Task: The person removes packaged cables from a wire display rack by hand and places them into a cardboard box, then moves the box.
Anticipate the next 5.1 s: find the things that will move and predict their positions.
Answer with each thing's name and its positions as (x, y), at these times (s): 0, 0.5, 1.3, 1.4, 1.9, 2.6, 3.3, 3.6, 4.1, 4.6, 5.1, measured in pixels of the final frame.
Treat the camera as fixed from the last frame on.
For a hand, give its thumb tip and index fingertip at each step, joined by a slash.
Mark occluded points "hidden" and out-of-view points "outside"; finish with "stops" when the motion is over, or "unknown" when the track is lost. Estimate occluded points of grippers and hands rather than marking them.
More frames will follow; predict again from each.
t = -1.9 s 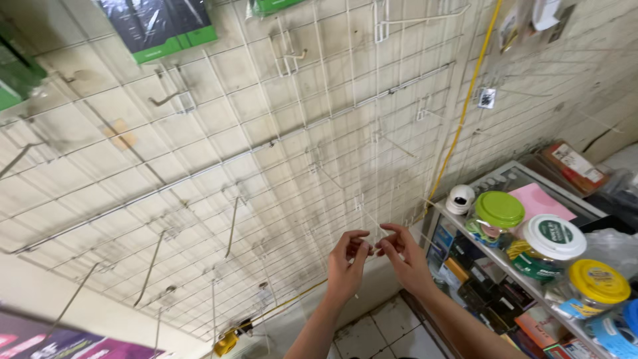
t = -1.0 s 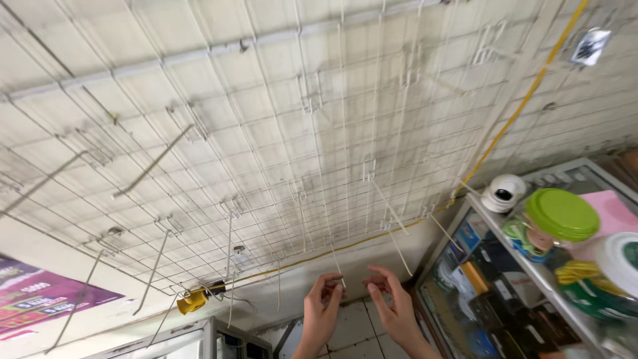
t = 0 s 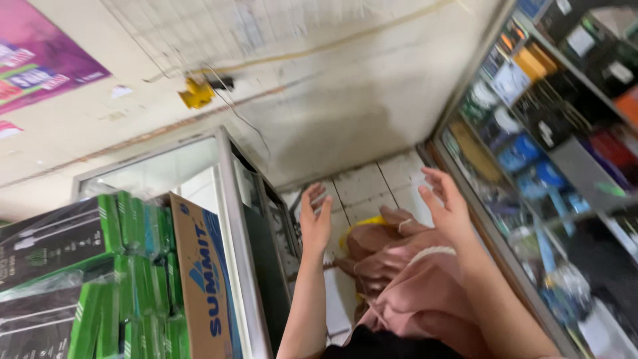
cardboard box of packaged charging cables: (125, 279) (125, 279) (125, 279) (125, 279) (125, 279) (116, 253) (156, 231) (161, 239) (206, 246) (282, 236) (403, 272)
left hand: (331, 202)/(320, 188) (333, 256)/(317, 238) outside/(249, 352) outside outside outside outside outside outside outside (269, 295)/(286, 281)
right hand: (420, 190)/(423, 172) (421, 252)/(421, 230) (341, 289)/(334, 270) (318, 295)/(311, 276) (198, 304)/(193, 288) (48, 177)/(45, 184) (4, 196)/(4, 211) (25, 199)/(22, 214) (103, 217)/(96, 229) (247, 206)/(234, 210) (524, 273)/(494, 263)

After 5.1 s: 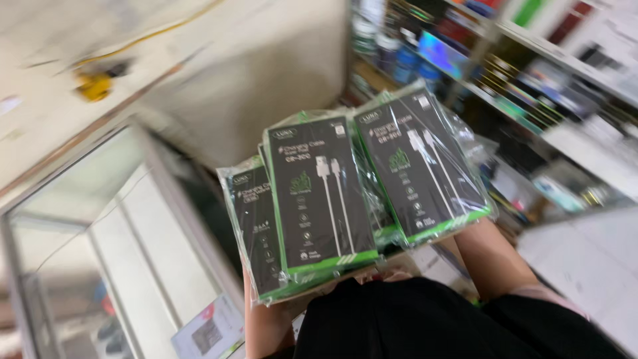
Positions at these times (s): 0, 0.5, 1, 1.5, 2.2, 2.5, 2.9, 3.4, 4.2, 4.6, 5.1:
cardboard box of packaged charging cables: (354, 194) (461, 203) (571, 235) outside outside outside outside outside (637, 145) (632, 149) outside
left hand: (261, 203)/(270, 192) (387, 172)/(397, 169) (476, 190)/(486, 192) (562, 226)/(572, 228) (602, 221)/(610, 223) (583, 207)/(590, 209) (581, 187)/(587, 190) (549, 147)/(553, 149) (552, 141)/(553, 144) stops
right hand: (416, 134)/(400, 136) (555, 188)/(533, 182) outside/(637, 241) outside outside outside outside outside (633, 173)/(621, 173) (627, 183)/(617, 183) (634, 186)/(623, 185)

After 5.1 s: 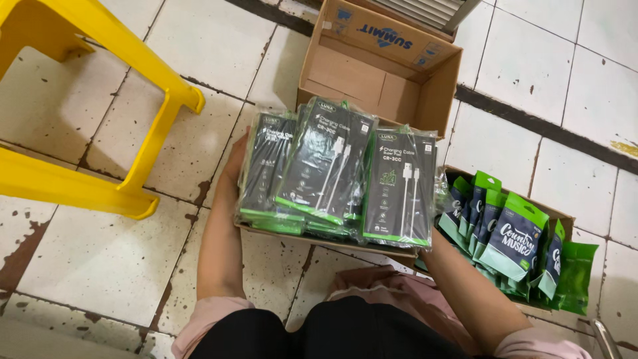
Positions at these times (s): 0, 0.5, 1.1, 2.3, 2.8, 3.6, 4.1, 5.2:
cardboard box of packaged charging cables: (337, 179) (340, 180) (341, 196) (280, 264) stops
empty Summit cardboard box: (379, 68) (379, 68) (379, 68) (379, 68) (379, 68) (282, 144) (296, 161) hidden
left hand: (260, 131)/(268, 131) (266, 128)/(271, 121) (275, 134)/(280, 127) (230, 227)/(229, 225) (246, 241)/(245, 234) (234, 190)/(231, 183) (232, 213)/(224, 190) unknown
right hand: (393, 181)/(380, 184) (390, 183)/(378, 186) (397, 181)/(384, 183) (369, 252)/(365, 246) (346, 231)/(343, 224) (329, 182)/(331, 171) (368, 205)/(369, 184) outside/(34, 343)

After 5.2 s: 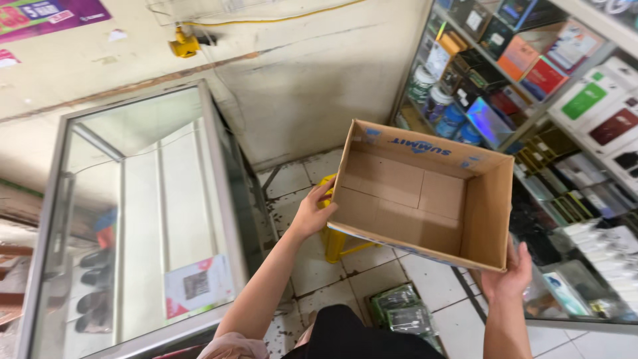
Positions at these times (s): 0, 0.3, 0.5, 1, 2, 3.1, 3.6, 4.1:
empty Summit cardboard box: (421, 194) (348, 176) (312, 156) (193, 131) (103, 179) stops
left hand: (334, 207)/(333, 177) (277, 197)/(271, 171) (241, 195)/(228, 172) (130, 235)/(106, 218) (118, 183)/(90, 183) (241, 108)/(227, 96) (291, 83)/(279, 66) (326, 68)/(305, 32)
right hand: (525, 245)/(497, 226) (457, 210)/(436, 194) (426, 172)/(404, 160) (287, 77)/(263, 77) (94, 101)/(93, 107) (338, 75)/(339, 56) (374, 88)/(383, 59) (348, 66)/(357, 30)

